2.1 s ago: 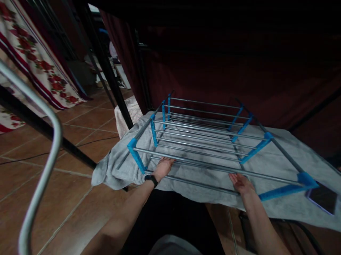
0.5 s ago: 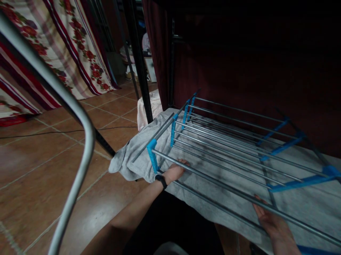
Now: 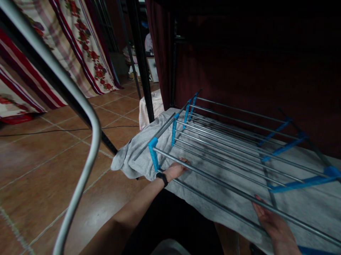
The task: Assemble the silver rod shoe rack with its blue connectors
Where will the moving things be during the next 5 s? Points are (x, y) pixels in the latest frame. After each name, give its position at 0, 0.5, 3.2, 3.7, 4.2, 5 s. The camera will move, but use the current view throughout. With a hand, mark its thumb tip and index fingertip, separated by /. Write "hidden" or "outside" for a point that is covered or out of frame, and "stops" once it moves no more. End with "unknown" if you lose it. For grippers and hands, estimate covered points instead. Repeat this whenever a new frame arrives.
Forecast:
loose silver metal rod: (212, 180) (213, 180) (245, 202) (253, 209) (232, 209) (235, 216)

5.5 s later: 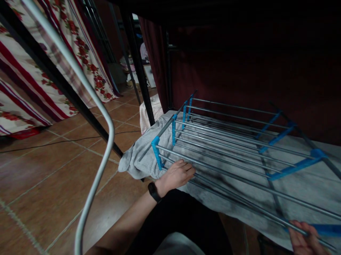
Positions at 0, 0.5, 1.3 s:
loose silver metal rod: (232, 197) (231, 194) (219, 183)
left hand: (195, 177)/(191, 176) (193, 176)/(192, 173) (197, 176)/(197, 172)

